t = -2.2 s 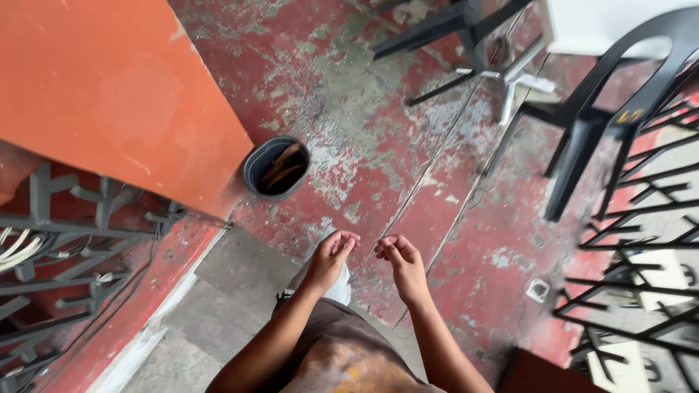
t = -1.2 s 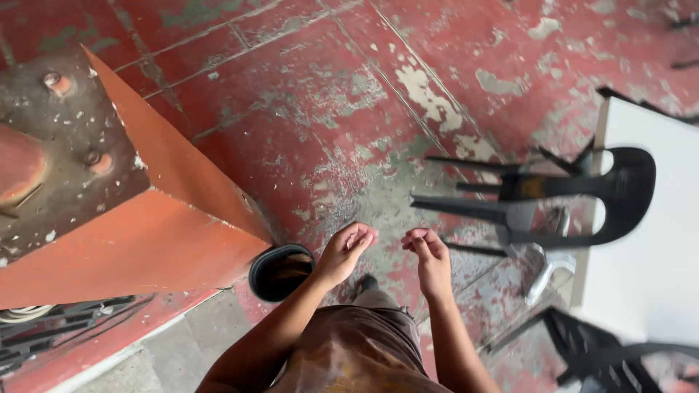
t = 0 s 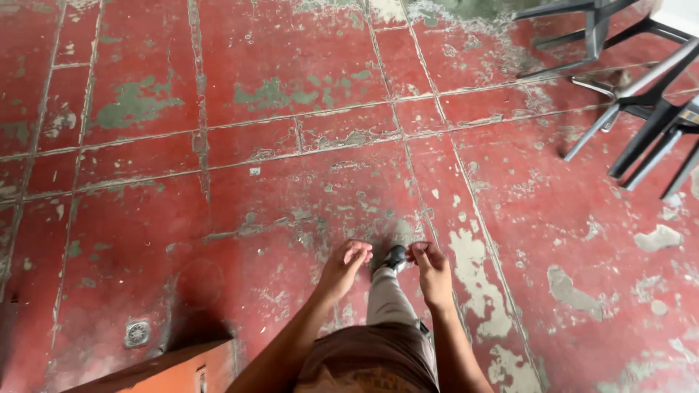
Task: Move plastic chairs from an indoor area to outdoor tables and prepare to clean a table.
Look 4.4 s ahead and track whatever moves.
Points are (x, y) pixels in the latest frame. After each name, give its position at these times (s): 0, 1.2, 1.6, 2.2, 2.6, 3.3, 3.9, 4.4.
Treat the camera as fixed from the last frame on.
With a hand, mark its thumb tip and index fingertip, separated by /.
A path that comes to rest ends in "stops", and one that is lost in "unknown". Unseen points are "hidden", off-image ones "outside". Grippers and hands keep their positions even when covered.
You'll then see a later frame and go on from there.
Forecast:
left hand: (363, 249)/(368, 247) outside outside outside outside outside outside outside
right hand: (417, 244)/(408, 248) outside outside outside outside outside outside outside

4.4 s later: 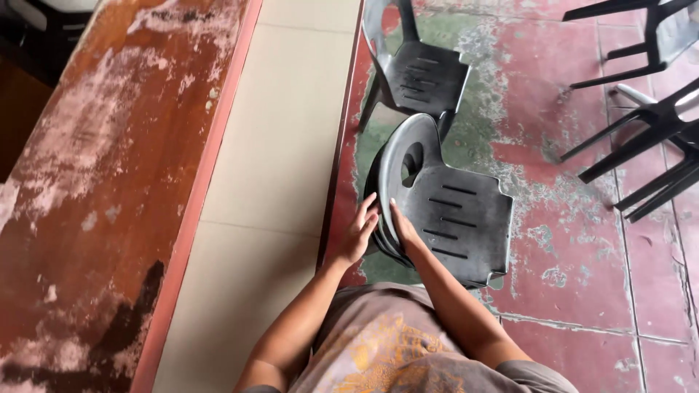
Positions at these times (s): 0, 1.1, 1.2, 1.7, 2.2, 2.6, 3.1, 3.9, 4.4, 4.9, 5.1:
black plastic chair: (437, 207) (502, 216) (504, 218) (616, 284) outside outside outside outside outside outside outside
left hand: (373, 216)/(373, 195) (521, 301)/(519, 299) (508, 305)/(497, 308) (638, 353)/(634, 368) outside outside outside outside outside outside outside
right hand: (393, 202)/(381, 218) (583, 255)/(545, 255) (594, 263)/(550, 263) outside outside outside outside outside outside outside outside

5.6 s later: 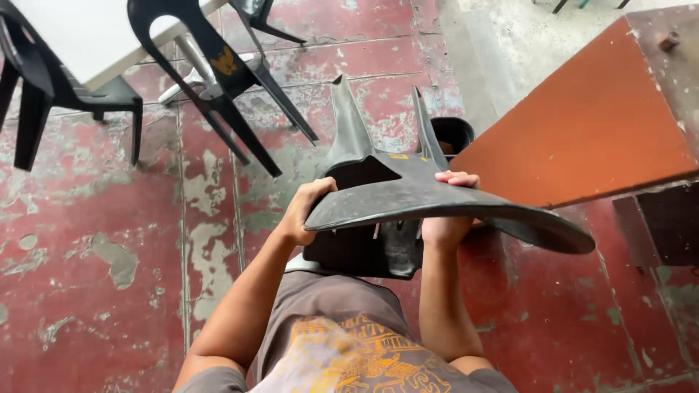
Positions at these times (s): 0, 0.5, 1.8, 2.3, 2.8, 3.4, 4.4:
black plastic chair: (399, 202) (427, 56) outside outside outside outside outside
left hand: (334, 226)/(330, 205) (367, 50)/(363, 48) outside outside outside outside outside
right hand: (460, 184)/(452, 188) (492, 25)/(474, 24) outside outside outside outside outside

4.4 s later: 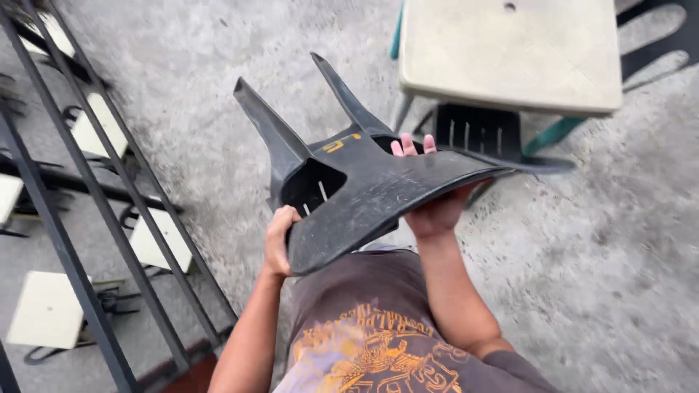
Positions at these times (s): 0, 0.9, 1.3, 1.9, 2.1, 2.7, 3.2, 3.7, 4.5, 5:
black plastic chair: (355, 180) (296, 4) (323, 3) outside (369, 2) (380, 16) (366, 15) (366, 15) hidden hidden
left hand: (316, 252)/(298, 227) outside outside outside outside/(326, 0) (340, 1)/(338, 13) outside (367, 52)/(369, 64) (427, 257)/(423, 266) (426, 381)/(417, 382)
right hand: (472, 169)/(428, 137) outside outside outside outside (331, 6)/(343, 1) outside (355, 110)/(359, 107) (389, 309)/(393, 301) outside

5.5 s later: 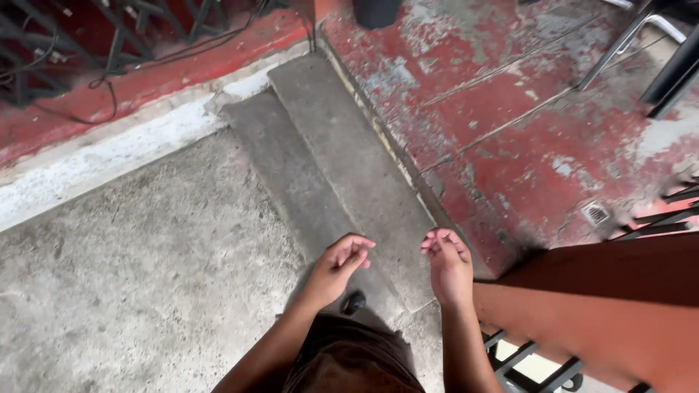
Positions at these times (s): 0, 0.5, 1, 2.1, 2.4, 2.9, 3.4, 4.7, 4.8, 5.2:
left hand: (365, 250)/(372, 244) (380, 95)/(387, 96) outside outside outside outside outside outside outside outside
right hand: (441, 232)/(434, 231) (460, 95)/(451, 96) outside outside outside outside outside outside outside outside

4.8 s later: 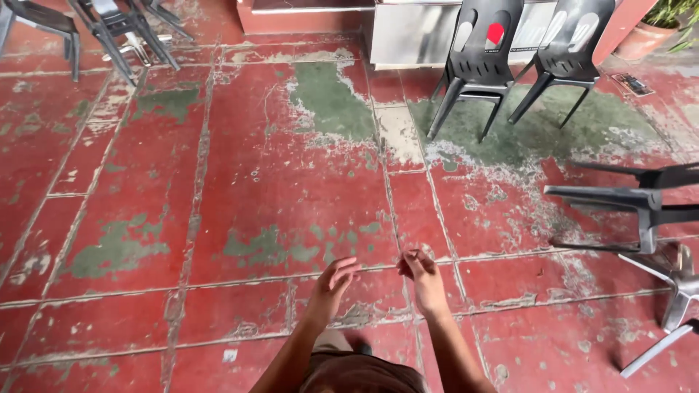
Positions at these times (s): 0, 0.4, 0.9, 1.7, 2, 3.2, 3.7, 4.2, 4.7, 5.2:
black plastic chair: (478, 63) (478, 63) (478, 63) (478, 63) (478, 63) (483, 64) (478, 71) (506, 52) (489, 40) (462, 52)
left hand: (350, 274)/(353, 259) (355, 195)/(357, 187) (384, 96)/(386, 91) (401, 30)/(401, 29) (404, 10)/(405, 11) outside outside/(482, 2) outside/(487, 3) outside outside
right hand: (410, 255)/(404, 259) (410, 175)/(405, 178) (425, 83)/(420, 85) (443, 22)/(438, 26) outside/(444, 3) (478, 5)/(471, 14) (476, 19)/(464, 28) outside outside outside

